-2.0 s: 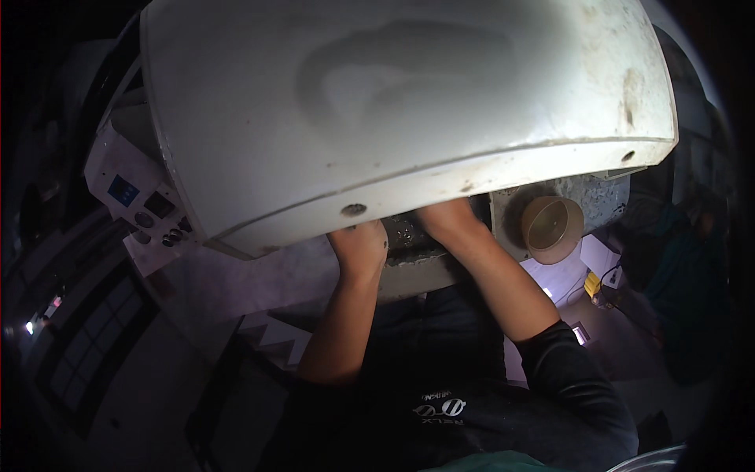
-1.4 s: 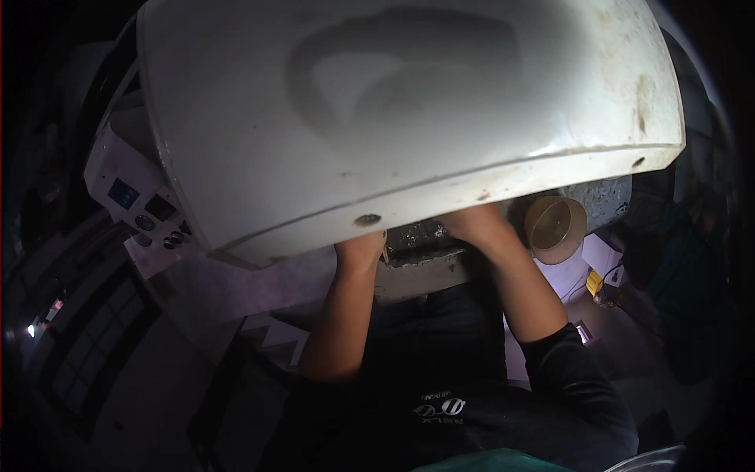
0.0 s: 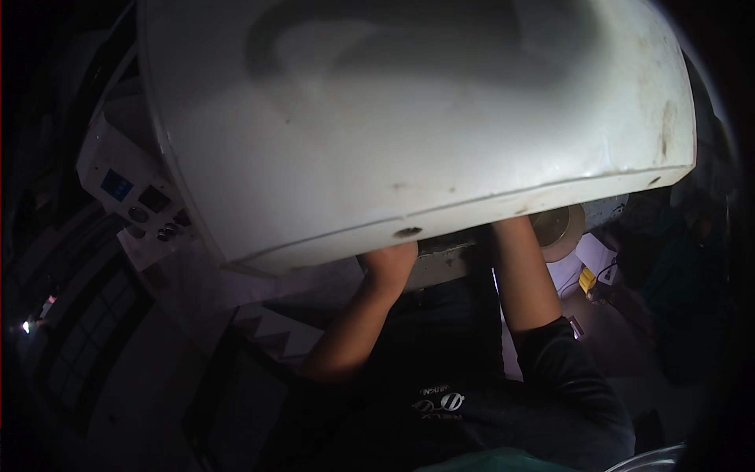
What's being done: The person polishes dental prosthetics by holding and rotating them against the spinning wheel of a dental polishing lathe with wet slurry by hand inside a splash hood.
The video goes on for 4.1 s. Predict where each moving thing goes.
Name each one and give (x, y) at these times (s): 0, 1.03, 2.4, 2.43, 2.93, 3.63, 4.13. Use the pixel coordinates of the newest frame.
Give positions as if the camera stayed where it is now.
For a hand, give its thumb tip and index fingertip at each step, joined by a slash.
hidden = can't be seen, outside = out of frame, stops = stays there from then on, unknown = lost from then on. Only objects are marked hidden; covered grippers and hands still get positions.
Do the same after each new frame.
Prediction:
left hand: (391, 208)/(392, 194) (372, 198)/(378, 182) (375, 158)/(376, 150) (373, 161)/(375, 154) (373, 171)/(372, 160) (386, 177)/(388, 166) (363, 184)/(372, 160)
right hand: (441, 172)/(440, 153) (448, 210)/(438, 184) (449, 180)/(448, 159) (449, 181)/(448, 161) (428, 182)/(429, 162) (437, 197)/(436, 173) (439, 173)/(437, 157)

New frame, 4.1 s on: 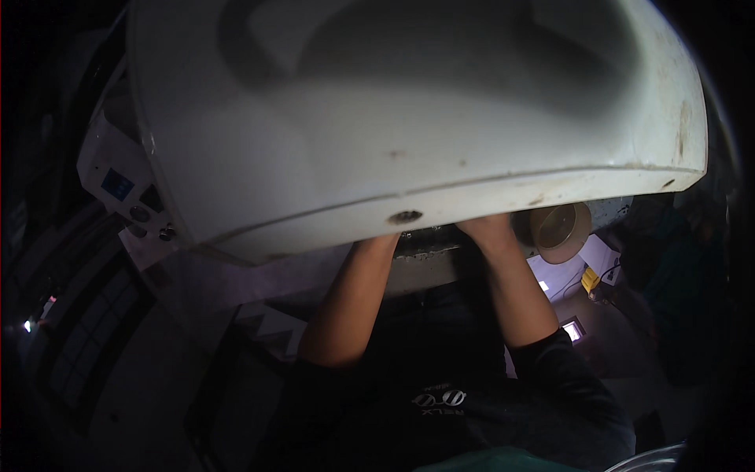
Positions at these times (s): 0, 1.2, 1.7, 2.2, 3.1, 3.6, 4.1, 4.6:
left hand: (372, 184)/(381, 160) (399, 165)/(396, 152) (383, 158)/(380, 148) (414, 167)/(405, 150) (416, 167)/(396, 144) (393, 160)/(377, 141) (397, 164)/(394, 147) (395, 156)/(383, 142)

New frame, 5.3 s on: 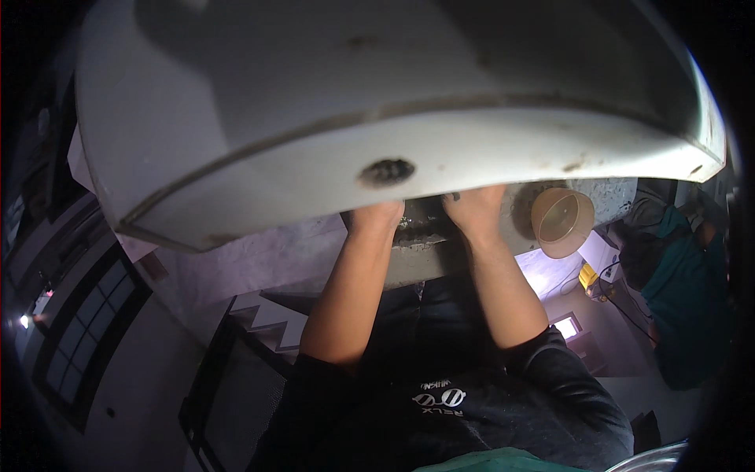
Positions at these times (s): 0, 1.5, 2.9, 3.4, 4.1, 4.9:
left hand: (403, 151)/(388, 131) (402, 152)/(387, 133) (405, 151)/(390, 143) (388, 156)/(384, 154) (402, 143)/(397, 124) (396, 145)/(390, 129)
right hand: (446, 160)/(443, 142) (454, 160)/(443, 141) (455, 160)/(445, 138) (481, 196)/(492, 150) (447, 159)/(446, 136) (451, 158)/(442, 134)

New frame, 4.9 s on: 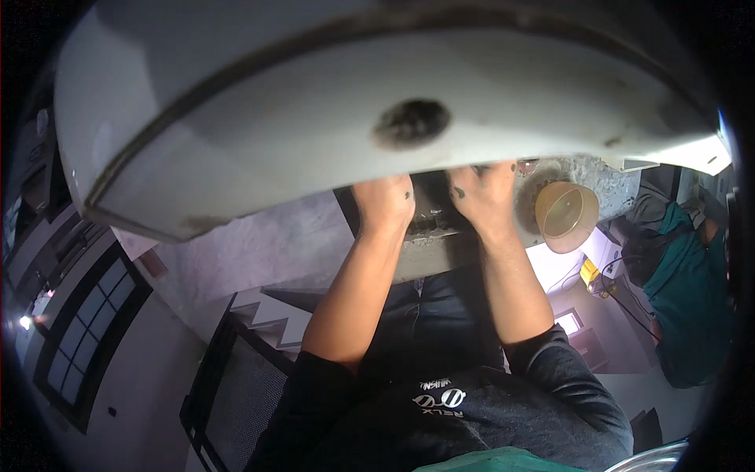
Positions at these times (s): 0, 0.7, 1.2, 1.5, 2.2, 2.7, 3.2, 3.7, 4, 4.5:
left hand: (400, 137)/(394, 121) (379, 155)/(366, 145) (408, 138)/(405, 113) (393, 124)/(395, 115) (396, 128)/(398, 120) (396, 144)/(401, 137) (402, 154)/(393, 134) (412, 133)/(401, 99) (404, 131)/(393, 103) (393, 122)/(388, 109)
right hand: (456, 150)/(447, 125) (429, 217)/(419, 189) (460, 162)/(456, 133) (453, 157)/(455, 141) (454, 150)/(461, 132) (455, 150)/(463, 124) (460, 220)/(444, 188) (462, 154)/(459, 129) (455, 157)/(454, 130) (446, 155)/(443, 142)

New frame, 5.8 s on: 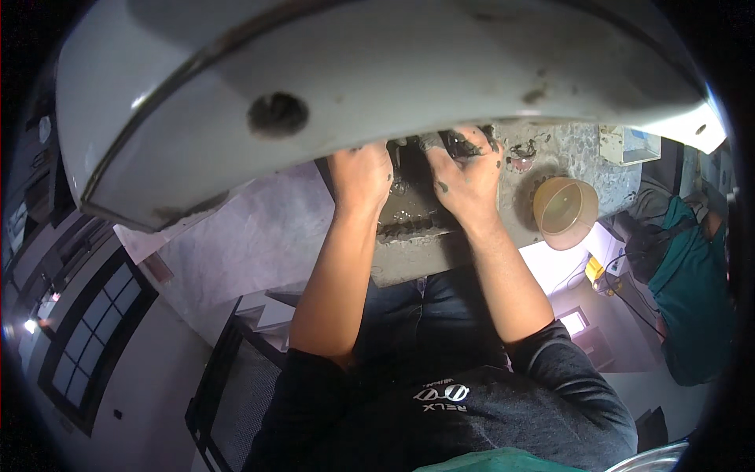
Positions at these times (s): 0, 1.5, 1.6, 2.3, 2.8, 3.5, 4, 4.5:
left hand: (381, 118)/(383, 108) (388, 131)/(385, 117) (385, 129)/(382, 115) (374, 149)/(364, 139) (377, 148)/(373, 139) (386, 124)/(389, 113) (395, 128)/(391, 118) (411, 138)/(396, 129)
right hand: (438, 147)/(431, 124) (443, 146)/(436, 126) (442, 145)/(435, 125) (415, 189)/(414, 145) (478, 211)/(457, 165) (445, 146)/(441, 117) (450, 146)/(449, 121) (457, 140)/(453, 112)

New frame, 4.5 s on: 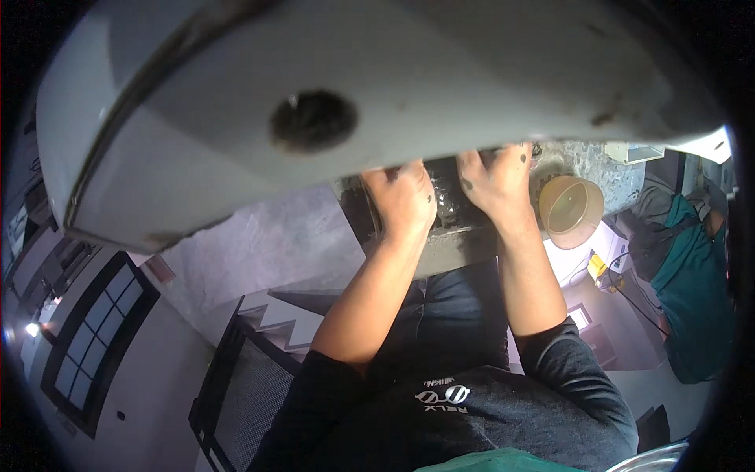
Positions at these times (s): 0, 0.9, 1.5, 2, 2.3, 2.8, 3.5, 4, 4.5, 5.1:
small dental prosthetic with white teeth: hidden hidden (411, 135) (416, 135) (424, 135) (421, 136) (418, 126) (414, 133) (409, 140) (407, 153)
left hand: (420, 136)/(405, 127) (411, 136)/(400, 126) (386, 125)/(385, 110) (400, 137)/(386, 120) (409, 142)/(391, 121) (408, 136)/(393, 127) (417, 142)/(394, 124) (415, 140)/(391, 130) (398, 153)/(379, 144) (389, 162)/(377, 153)
right hand: (466, 139)/(462, 111) (460, 141)/(454, 115) (447, 147)/(440, 123) (450, 148)/(443, 123) (453, 145)/(443, 121) (456, 145)/(445, 122) (457, 142)/(447, 118) (458, 146)/(447, 123) (451, 153)/(444, 124) (470, 217)/(448, 201)

